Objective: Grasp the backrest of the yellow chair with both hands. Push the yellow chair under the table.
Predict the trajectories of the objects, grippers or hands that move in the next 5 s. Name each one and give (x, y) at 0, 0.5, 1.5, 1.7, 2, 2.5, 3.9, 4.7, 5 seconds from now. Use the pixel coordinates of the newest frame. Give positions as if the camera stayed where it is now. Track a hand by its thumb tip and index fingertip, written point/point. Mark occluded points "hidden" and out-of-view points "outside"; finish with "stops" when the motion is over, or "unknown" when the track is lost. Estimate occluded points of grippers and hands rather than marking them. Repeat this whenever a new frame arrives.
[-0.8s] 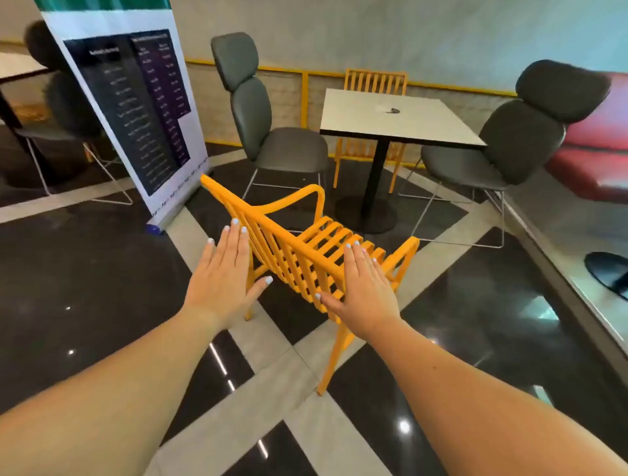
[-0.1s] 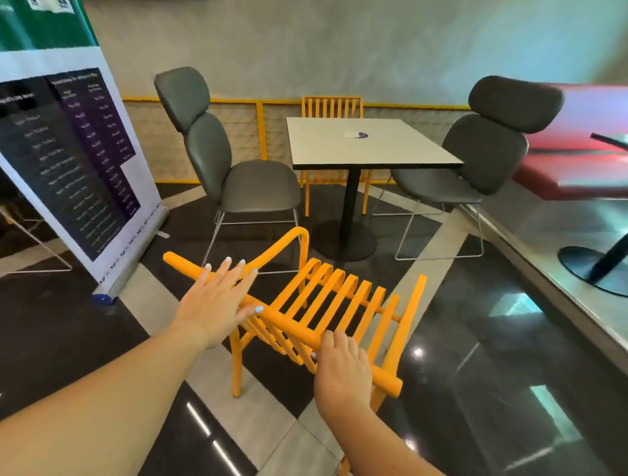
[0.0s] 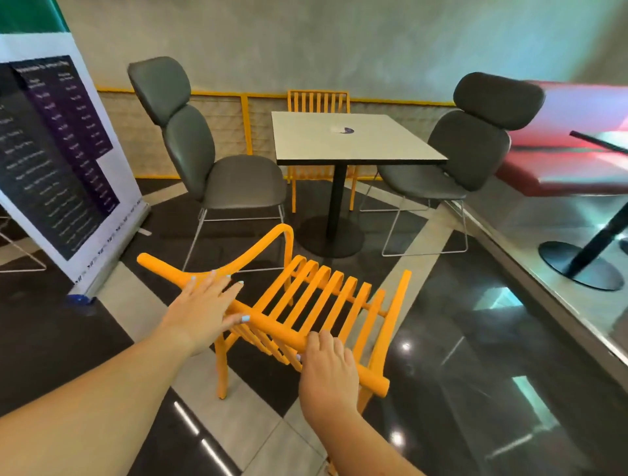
yellow slatted armchair: (289, 319) (392, 317) (434, 291) (432, 274) (425, 251) (397, 216) (369, 177) (374, 177) (382, 176)
left hand: (247, 313)/(242, 279) (363, 326)/(346, 318) (418, 307)/(398, 303) (414, 288)/(398, 281) (412, 259)/(396, 254) (388, 221)/(375, 217) (354, 179)/(347, 176) (371, 180)/(364, 178) (383, 176)/(375, 176)
right hand: (303, 361)/(306, 331) (450, 343)/(445, 329) (486, 303)/(494, 299) (479, 284)/(484, 280) (465, 257)/(469, 253) (435, 222)/(440, 219) (395, 182)/(398, 179) (399, 183)/(400, 178) (408, 181)/(409, 178)

